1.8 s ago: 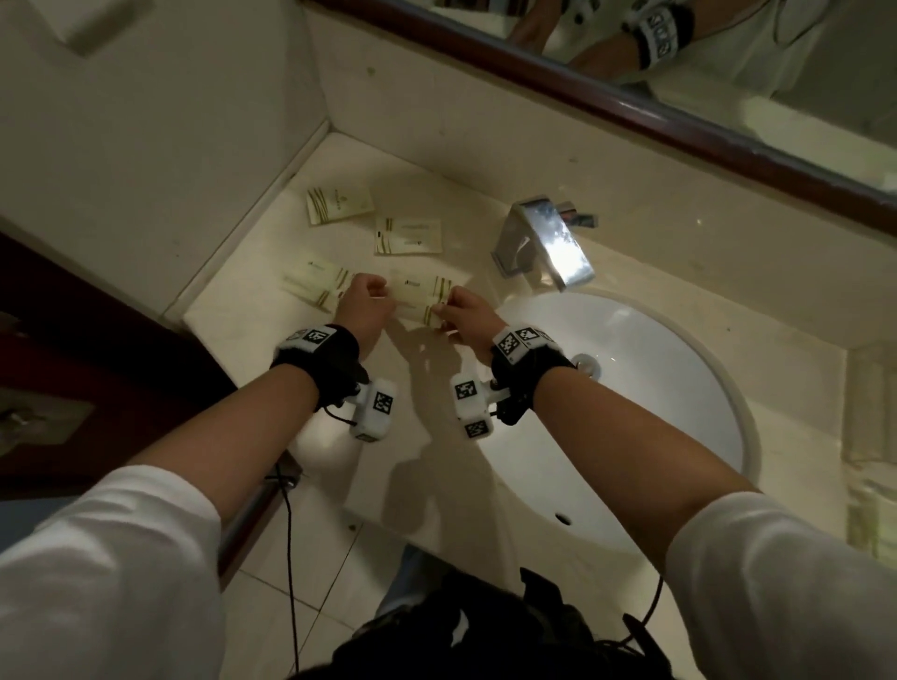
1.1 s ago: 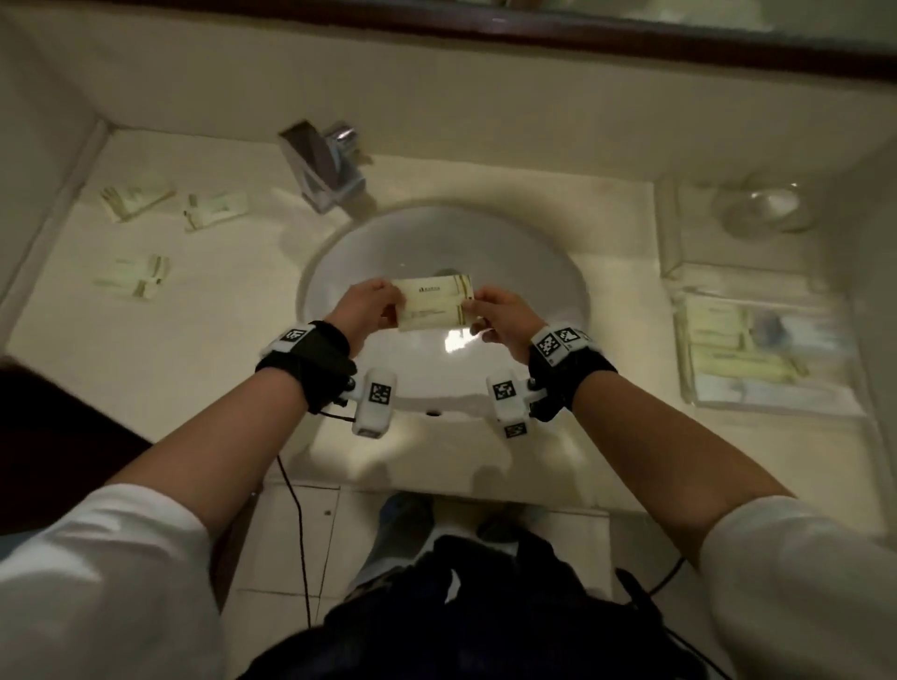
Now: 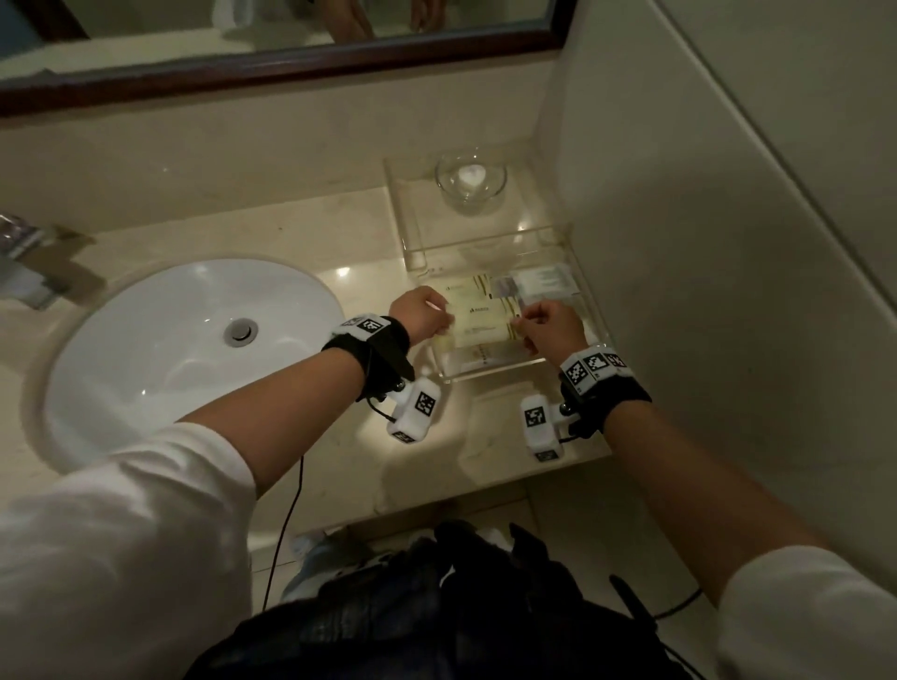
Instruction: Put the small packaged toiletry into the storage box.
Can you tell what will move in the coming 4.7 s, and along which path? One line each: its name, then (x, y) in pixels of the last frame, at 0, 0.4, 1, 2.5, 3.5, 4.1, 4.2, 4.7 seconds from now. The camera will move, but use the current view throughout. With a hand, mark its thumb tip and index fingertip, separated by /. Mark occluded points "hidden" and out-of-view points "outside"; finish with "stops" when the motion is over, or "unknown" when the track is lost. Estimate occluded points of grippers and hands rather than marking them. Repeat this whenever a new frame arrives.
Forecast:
pale yellow toiletry packet: (484, 320) (472, 332) (479, 337) (477, 343) hidden (464, 338) stops
left hand: (452, 317)/(446, 310) (441, 330)/(435, 312) (455, 349)/(450, 331) (463, 359)/(457, 327) (348, 313)/(351, 309) outside outside outside
right hand: (513, 319)/(519, 319) (499, 334)/(508, 328) (496, 338)/(507, 327) (496, 354)/(489, 324) (413, 317)/(395, 318) (96, 381)/(81, 384) (35, 394)/(22, 391) outside

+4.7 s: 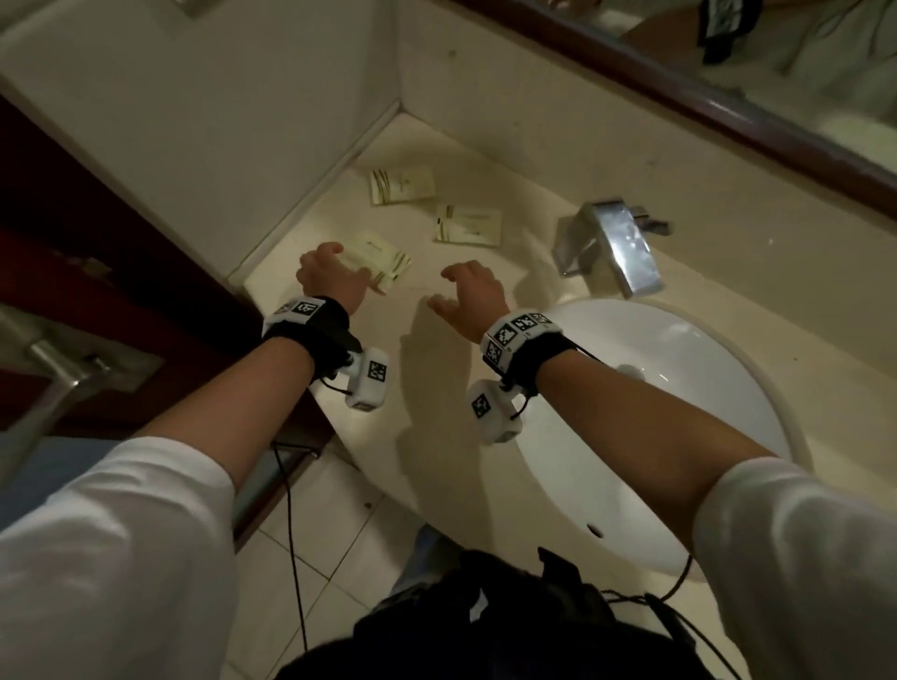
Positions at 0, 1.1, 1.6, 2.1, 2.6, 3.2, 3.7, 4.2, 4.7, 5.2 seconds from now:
pale yellow toiletry packet: (377, 259) (402, 266) (533, 333) (746, 467) outside outside outside outside outside outside
left hand: (366, 269)/(340, 249) (396, 260)/(391, 254) (536, 320)/(536, 317) (772, 473)/(772, 471) outside outside outside outside outside outside
right hand: (431, 297)/(445, 272) (406, 279)/(419, 275) (567, 343)/(567, 341) (803, 495)/(811, 498) outside outside outside outside outside outside

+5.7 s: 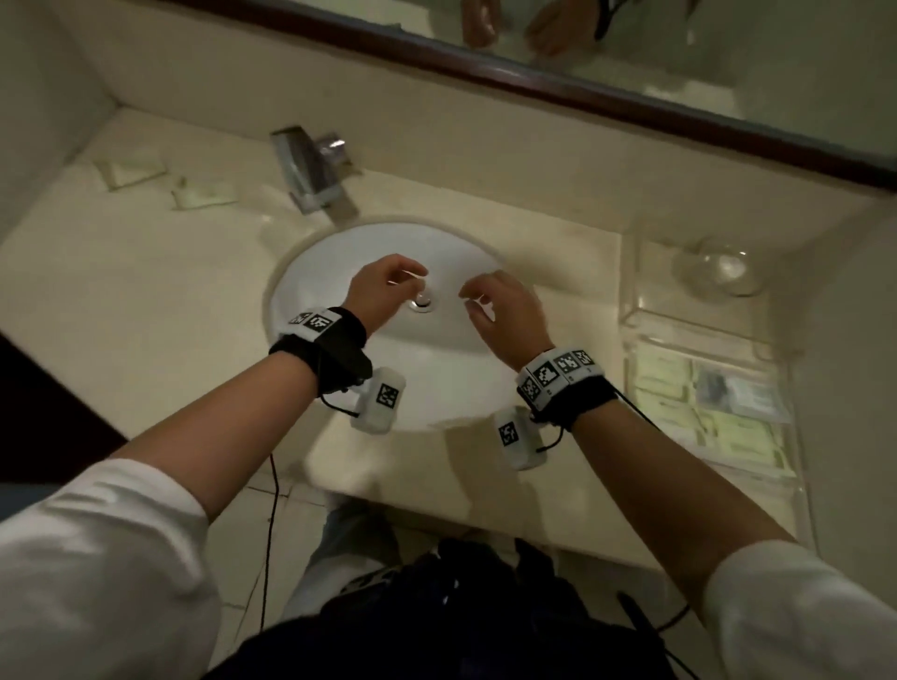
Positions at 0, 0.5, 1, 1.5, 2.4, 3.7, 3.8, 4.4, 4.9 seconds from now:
pale yellow toiletry packet: (205, 193) (205, 193) (205, 193) (203, 189) (228, 220) (691, 410) (691, 412) (682, 418) (682, 420)
left hand: (429, 286)/(431, 278) (184, 219)/(176, 214) (171, 194)/(153, 200) (194, 201)/(169, 197) (206, 224)/(197, 224) (664, 406)/(648, 376) (665, 407)/(649, 379) (652, 412)/(655, 384) (650, 412)/(650, 394)
right hand: (474, 307)/(468, 299) (224, 238)/(231, 222) (222, 200)/(248, 188) (220, 194)/(247, 183) (262, 226)/(251, 239) (717, 419)/(713, 424) (716, 421)/(718, 429) (705, 425)/(705, 433) (704, 427)/(712, 435)

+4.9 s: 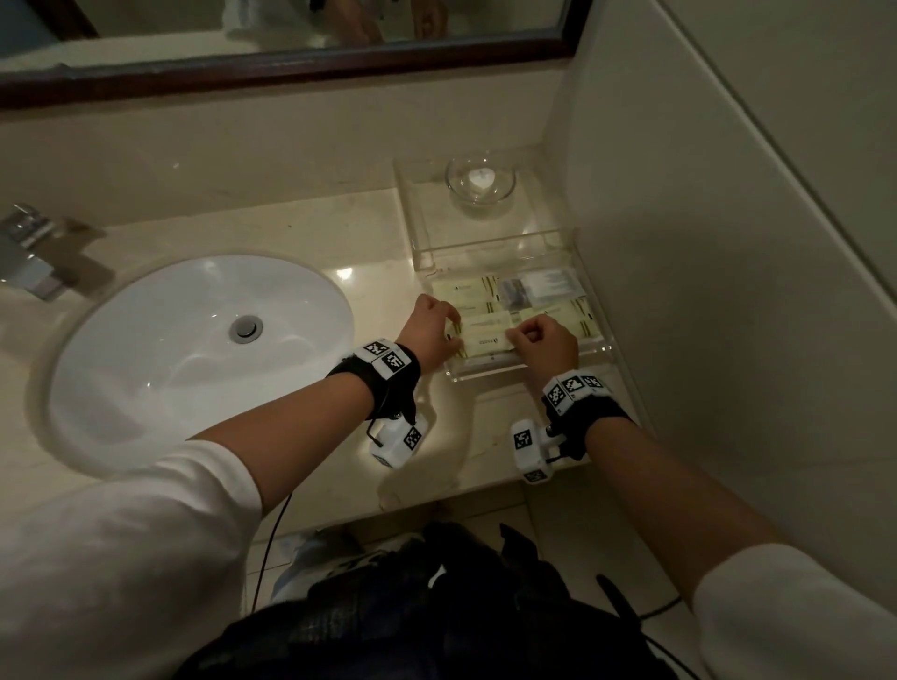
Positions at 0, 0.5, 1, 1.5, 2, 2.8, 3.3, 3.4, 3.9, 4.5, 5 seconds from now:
left hand: (458, 340)/(455, 323) (468, 344)/(459, 326) (460, 353)/(453, 322) (455, 352)/(450, 320) (446, 333)/(448, 314) (221, 338)/(221, 341) outside outside outside outside outside
right hand: (509, 331)/(517, 336) (514, 334)/(517, 331) (509, 341)/(502, 322) (508, 342)/(505, 324) (516, 330)/(505, 320) (285, 323)/(264, 328) outside outside outside outside outside

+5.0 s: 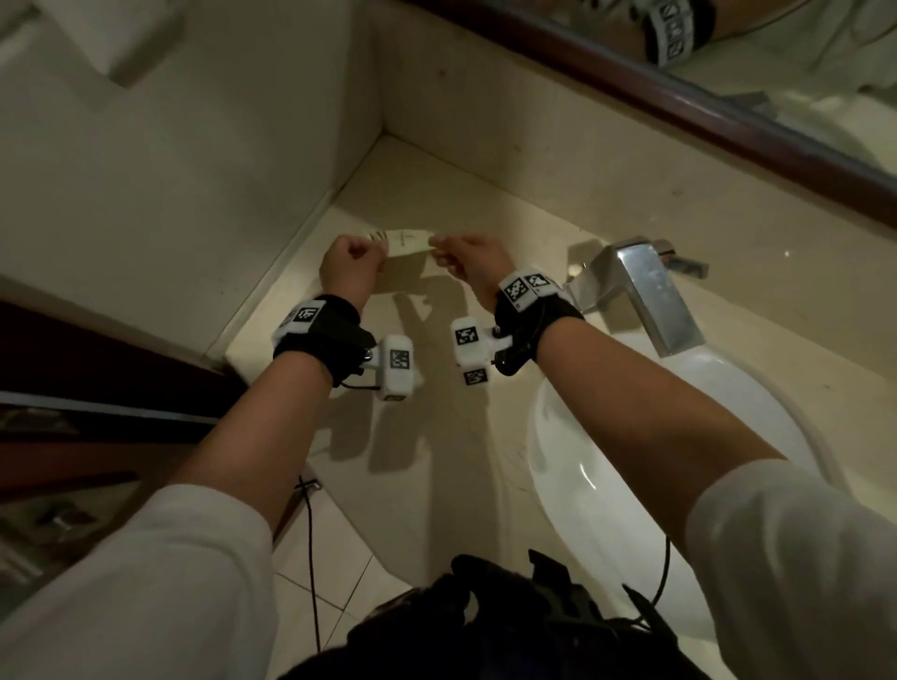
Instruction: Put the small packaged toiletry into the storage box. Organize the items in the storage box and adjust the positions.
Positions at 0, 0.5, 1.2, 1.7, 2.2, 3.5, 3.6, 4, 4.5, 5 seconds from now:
pale yellow toiletry packet: (404, 243) (467, 309) (790, 500) outside outside outside outside outside outside outside
left hand: (387, 240)/(378, 249) (455, 319)/(452, 311) (765, 514)/(785, 512) outside outside outside outside outside outside outside
right hand: (438, 243)/(430, 247) (501, 326)/(515, 316) (818, 523)/(817, 537) outside outside outside outside outside outside outside

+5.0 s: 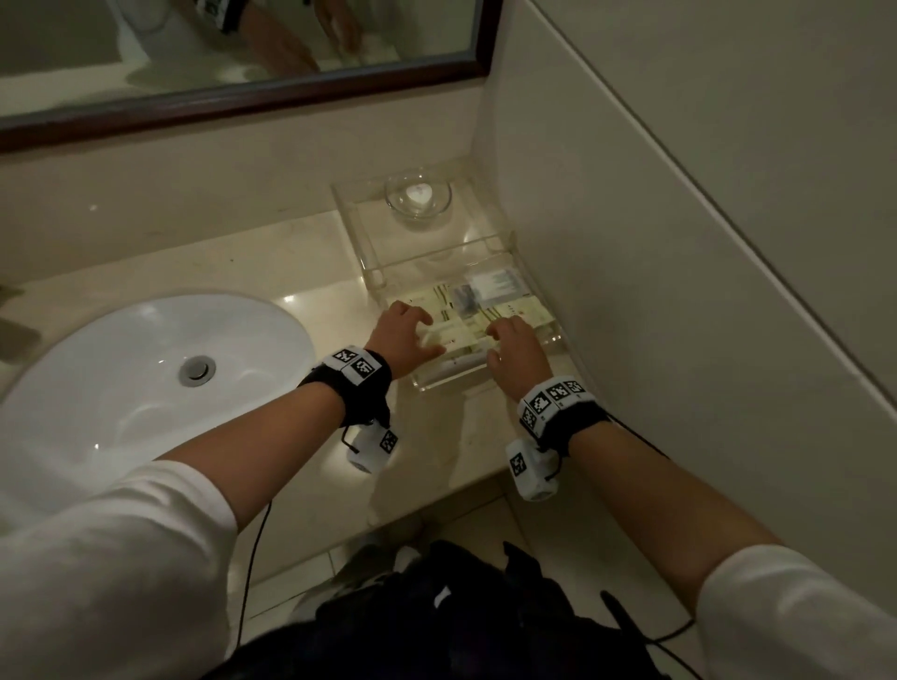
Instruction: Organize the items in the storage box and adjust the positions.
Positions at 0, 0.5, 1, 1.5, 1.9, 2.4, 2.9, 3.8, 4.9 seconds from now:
left hand: (444, 347)/(429, 321) (437, 361)/(432, 321) (436, 347)/(428, 326) (446, 367)/(441, 347) (443, 374)/(433, 357) (446, 366)/(433, 349) (437, 366)/(434, 349) (431, 362)/(464, 333) (433, 363)/(464, 335)
right hand: (494, 350)/(490, 332) (480, 364)/(484, 347) (474, 339)/(481, 337) (486, 346)/(488, 340) (483, 367)/(483, 359) (468, 382)/(459, 365) (481, 372)/(471, 359) (550, 362)/(516, 345) (538, 331)/(498, 308)

